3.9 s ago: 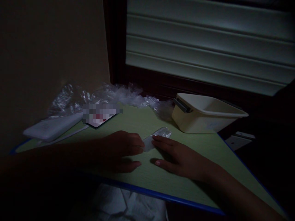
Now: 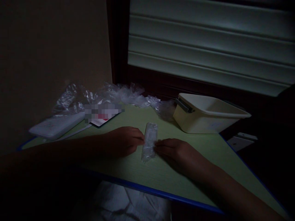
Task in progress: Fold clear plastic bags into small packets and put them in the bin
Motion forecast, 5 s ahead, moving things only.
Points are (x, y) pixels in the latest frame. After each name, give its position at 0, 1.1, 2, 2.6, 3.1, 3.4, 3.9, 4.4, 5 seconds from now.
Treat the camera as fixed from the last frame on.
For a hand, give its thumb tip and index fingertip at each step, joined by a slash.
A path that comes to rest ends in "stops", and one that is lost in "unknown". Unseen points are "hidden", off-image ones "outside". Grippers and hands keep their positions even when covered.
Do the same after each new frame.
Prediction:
folded clear plastic bag: (149, 142) (151, 137) (151, 137) (149, 138) (151, 136) (151, 136) (152, 137) (152, 136) (153, 139)
left hand: (137, 145)/(145, 148) (144, 146)/(144, 151) (146, 143)/(142, 149) (144, 142)/(140, 145) (145, 144)/(145, 143) (145, 147)/(145, 148) (145, 150)/(148, 147) (144, 143)/(147, 145) (144, 144)/(146, 144)
right hand: (159, 154)/(152, 153) (154, 156)/(154, 151) (154, 147)/(158, 155) (155, 147)/(155, 148) (153, 154)/(149, 151) (153, 153)/(148, 148) (155, 152)/(151, 150) (154, 153)/(149, 146) (156, 146)/(151, 148)

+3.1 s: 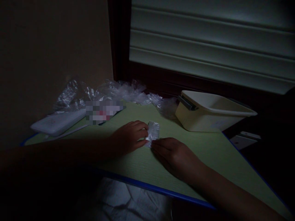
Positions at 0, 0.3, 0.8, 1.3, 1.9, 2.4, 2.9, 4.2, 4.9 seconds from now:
folded clear plastic bag: (153, 134) (152, 133) (153, 134) (153, 133) (155, 136) (153, 136) (152, 138) stops
left hand: (147, 141)/(146, 140) (146, 144)/(146, 145) (146, 148)/(149, 145) (145, 140)/(148, 142) (146, 142)/(148, 142) (147, 138)/(146, 139) (146, 138)/(147, 135) (150, 144)/(149, 144) (149, 152)/(149, 146)
right hand: (154, 151)/(150, 149) (155, 150)/(149, 145) (157, 150)/(153, 148) (156, 151)/(151, 143) (157, 144)/(152, 145) (157, 143)/(152, 138) (156, 141)/(154, 134) (155, 148)/(148, 144) (158, 147)/(150, 144)

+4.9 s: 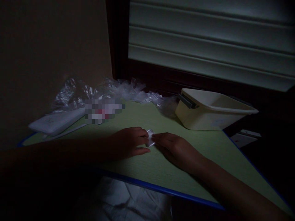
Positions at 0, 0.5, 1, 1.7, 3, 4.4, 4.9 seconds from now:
folded clear plastic bag: (150, 138) (152, 139) (154, 139) (146, 139) (154, 134) (150, 145) (155, 141)
left hand: (149, 151)/(149, 145) (146, 142)/(147, 143) (147, 139)/(149, 136) (143, 136)/(146, 135) (147, 139)/(140, 143) (151, 141)/(147, 139) (152, 142)/(148, 140)
right hand: (158, 146)/(149, 143) (156, 146)/(151, 143) (158, 140)/(152, 137) (154, 148)/(146, 142) (161, 137)/(158, 137) (153, 144)/(152, 142) (156, 139)/(157, 139)

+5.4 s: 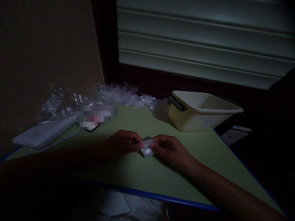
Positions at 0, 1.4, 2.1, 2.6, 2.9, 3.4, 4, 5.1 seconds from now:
folded clear plastic bag: (147, 147) (211, 92) (190, 110) (191, 109) (190, 108) hidden hidden hidden
clear plastic glove-shaped bag: (161, 109) (161, 109) (161, 109) (161, 109) (161, 109) (161, 109) (155, 105) (147, 116)
cream plastic bin with dark handles: (201, 111) (203, 102) (201, 101) (200, 102) (200, 103) (202, 105) (198, 109) (198, 109)
left hand: (143, 147)/(140, 149) (192, 115)/(197, 107) (190, 115)/(195, 108) (190, 116)/(196, 108) (190, 118)/(197, 107) (175, 115)/(182, 106) (144, 131)/(148, 121) (136, 111)/(139, 116)
right hand: (149, 147)/(148, 147) (212, 89)/(212, 91) (191, 108)/(191, 108) (191, 107)/(191, 106) (191, 108)/(190, 107) (186, 90)/(182, 92) (158, 114)/(156, 103) (156, 94)/(155, 100)

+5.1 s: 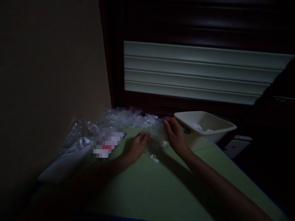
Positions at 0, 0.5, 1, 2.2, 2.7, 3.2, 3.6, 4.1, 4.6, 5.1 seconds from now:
clear plastic glove-shaped bag: (157, 139) (143, 155) (149, 167) (160, 157) (152, 169) (151, 165) (151, 171) (152, 172) (151, 172) (150, 174)
right hand: (165, 122)/(164, 126) (155, 146)/(157, 141) (159, 142)/(158, 149) (177, 131)/(176, 137) (169, 136)/(168, 140) (183, 132)/(184, 133) (152, 161)/(151, 147) (157, 161)/(157, 146) (157, 151)/(156, 140) (143, 154)/(143, 143)

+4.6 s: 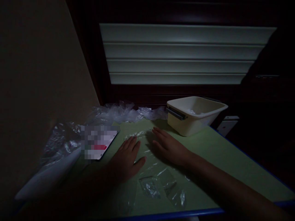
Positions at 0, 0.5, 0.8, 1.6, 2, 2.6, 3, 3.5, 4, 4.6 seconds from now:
clear plastic glove-shaped bag: (150, 165) (149, 167) (151, 165) (148, 160) (148, 156) (147, 155) (149, 154) (149, 154) (147, 152) (147, 149)
left hand: (143, 158)/(140, 143) (144, 158)/(135, 142) (144, 158)/(135, 142) (142, 155)/(133, 141) (141, 153)/(136, 139) (143, 158)/(141, 143) (144, 160)/(142, 143) (144, 159)/(140, 143) stops
right hand: (153, 143)/(151, 132) (139, 148)/(138, 137) (145, 146)/(145, 133) (149, 143)/(148, 128) (147, 148)/(147, 136) (147, 148)/(148, 135) (153, 143)/(154, 132) (167, 139)/(164, 127) (159, 168)/(149, 145) (156, 169)/(142, 160)

